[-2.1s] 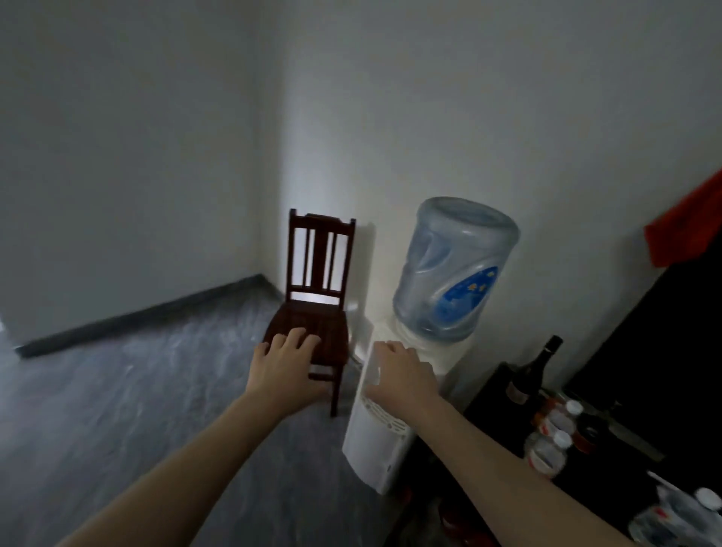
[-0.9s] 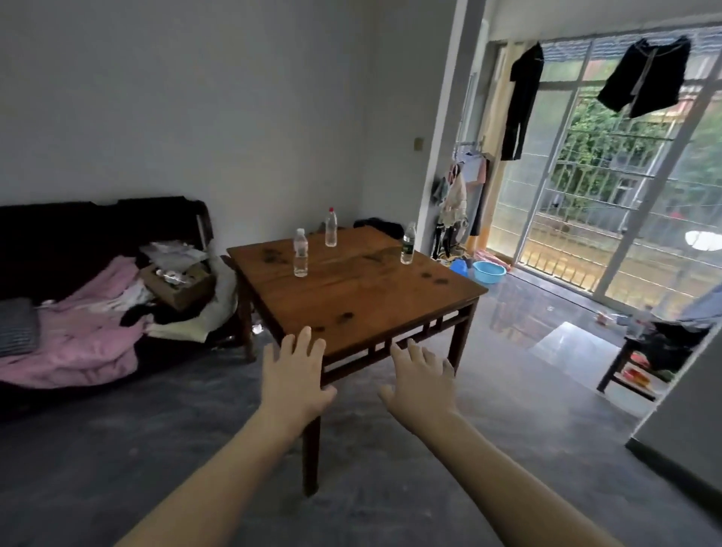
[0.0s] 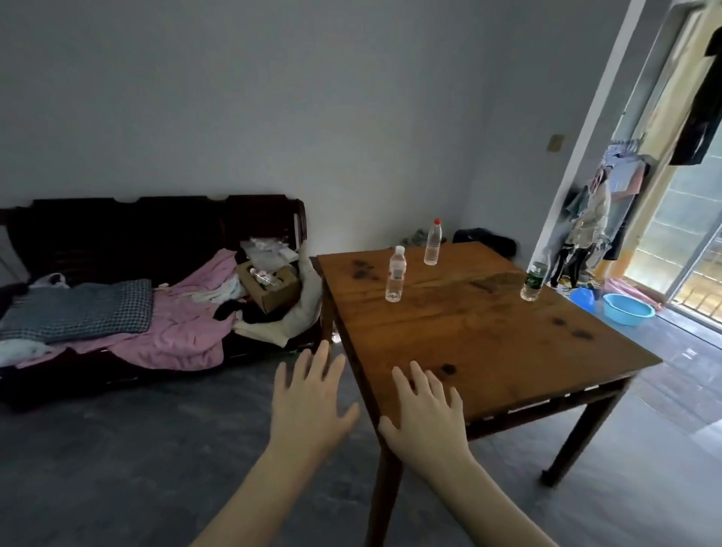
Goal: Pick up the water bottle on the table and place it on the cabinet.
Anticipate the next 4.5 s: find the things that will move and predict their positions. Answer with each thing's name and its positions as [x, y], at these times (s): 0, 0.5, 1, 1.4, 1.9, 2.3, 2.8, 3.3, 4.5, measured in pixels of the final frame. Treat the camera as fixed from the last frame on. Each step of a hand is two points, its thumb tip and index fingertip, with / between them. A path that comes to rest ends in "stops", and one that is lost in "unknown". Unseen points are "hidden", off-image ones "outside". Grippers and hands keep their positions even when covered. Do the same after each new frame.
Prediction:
clear water bottle with white cap and red label: [396, 275] [396, 275] [396, 275] [396, 275] [396, 275] [398, 274] [411, 245] [427, 243] [411, 312]
left hand: [360, 393]/[341, 341] [308, 321]/[300, 289] [344, 282]/[342, 263] [367, 278]/[369, 263] [384, 276]/[391, 264] [394, 278]/[399, 266] [408, 244]/[415, 239] [422, 242]/[435, 235] [391, 303]/[419, 308]
right hand: [379, 411]/[395, 359] [319, 327]/[340, 299] [357, 289]/[375, 275] [380, 283]/[399, 273] [390, 280]/[412, 274] [395, 283]/[416, 278] [408, 276]/[407, 282] [433, 278]/[422, 279] [391, 362]/[386, 350]

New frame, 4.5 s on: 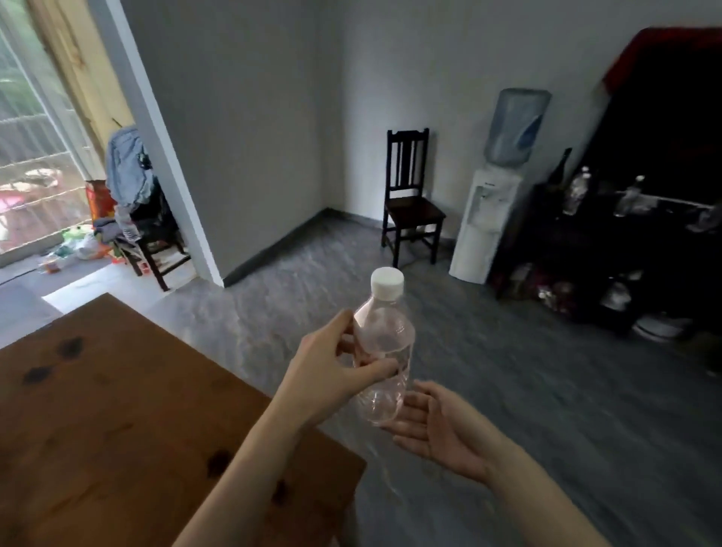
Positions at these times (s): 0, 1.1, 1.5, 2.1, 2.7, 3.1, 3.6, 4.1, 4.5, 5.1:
clear water bottle with white cap and red label: [382, 347] [610, 229] [604, 194] [629, 166] [609, 160] [593, 165] [580, 192] [581, 198] stops
left hand: [399, 366]/[379, 334] [623, 237]/[612, 219] [611, 200]/[606, 187] [634, 170]/[631, 160] [613, 163]/[608, 155] [594, 168]/[591, 161] [580, 192]/[580, 188] [582, 198]/[581, 193] [571, 184]/[570, 174] [560, 142]/[547, 131]
right hand: [412, 385]/[398, 403] [605, 274]/[580, 284] [612, 233]/[581, 244] [630, 197]/[608, 207] [611, 187]/[596, 195] [596, 192]/[584, 195] [583, 210]/[575, 214] [586, 210]/[579, 217] [602, 186]/[598, 193] [571, 138]/[569, 126]

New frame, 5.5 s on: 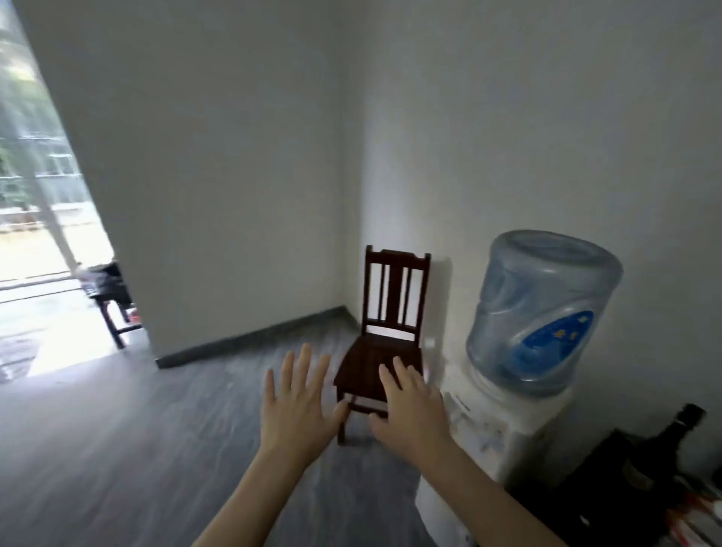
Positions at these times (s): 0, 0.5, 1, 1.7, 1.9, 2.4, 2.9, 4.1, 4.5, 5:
left hand: [345, 402]/[321, 368] outside outside outside outside outside outside outside outside outside
right hand: [371, 408]/[382, 357] outside outside outside outside outside outside outside outside outside

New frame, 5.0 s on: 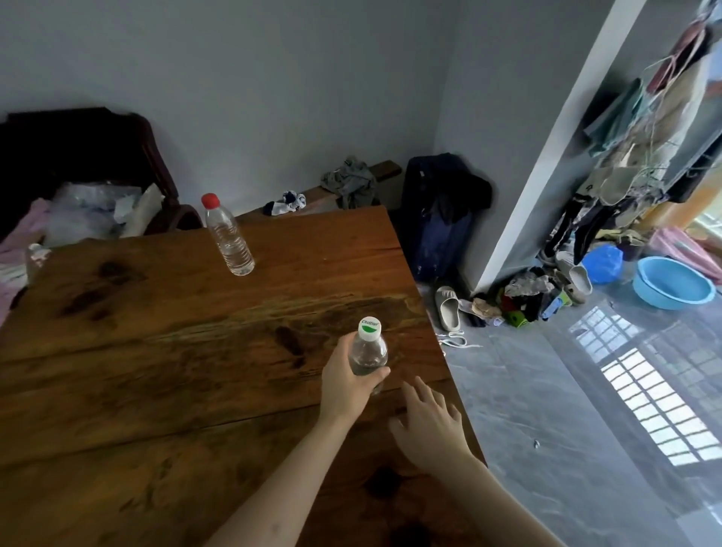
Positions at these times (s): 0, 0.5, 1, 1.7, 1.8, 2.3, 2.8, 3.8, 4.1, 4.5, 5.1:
clear water bottle with green label: [368, 353] [380, 361] [424, 387] outside outside hidden hidden hidden hidden hidden hidden
left hand: [391, 372]/[363, 339] [404, 385]/[381, 331] [448, 425]/[434, 349] outside outside unknown
right hand: [391, 415]/[404, 376] [428, 395]/[417, 397] [463, 400]/[419, 421] outside outside unknown

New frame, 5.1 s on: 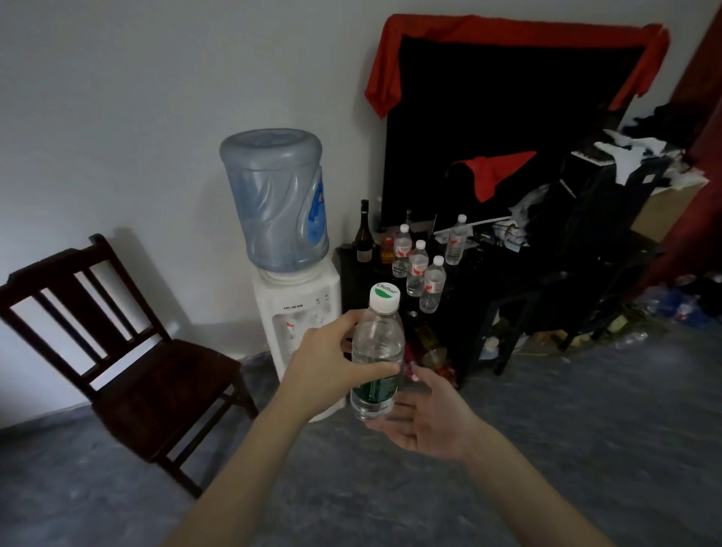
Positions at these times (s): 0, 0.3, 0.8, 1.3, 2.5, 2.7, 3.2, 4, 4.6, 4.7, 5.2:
clear water bottle with green label: [377, 353] [377, 270] [386, 230] [385, 225] [373, 245] [376, 246] [376, 247] [378, 242] [378, 242] [378, 242] hidden
left hand: [399, 368]/[382, 316] [393, 280]/[382, 249] [397, 237]/[388, 221] [393, 231]/[382, 220] [380, 251]/[371, 241] [382, 251]/[375, 242] [380, 254]/[375, 242] [375, 220]/[370, 206] [367, 224]/[349, 212] [358, 243]/[335, 227] [287, 426]/[215, 437]
right hand: [409, 367]/[378, 405] [408, 301]/[382, 327] [404, 262]/[386, 284] [398, 254]/[385, 267] [389, 266]/[376, 275] [389, 265]/[378, 275] [387, 263]/[377, 273] [384, 220]/[379, 225] [371, 218]/[366, 207] [363, 229]/[354, 215] [281, 383]/[227, 361]

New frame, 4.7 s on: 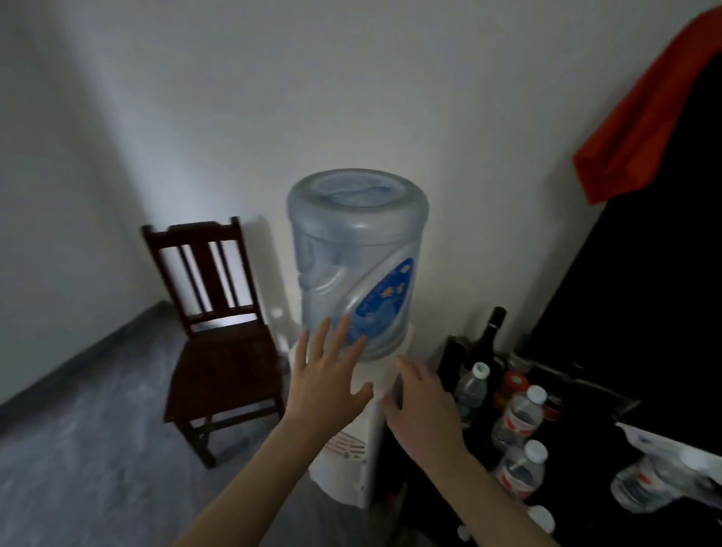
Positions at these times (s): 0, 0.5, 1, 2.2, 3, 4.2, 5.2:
left hand: [366, 403]/[358, 353] outside unknown
right hand: [385, 388]/[399, 351] outside unknown

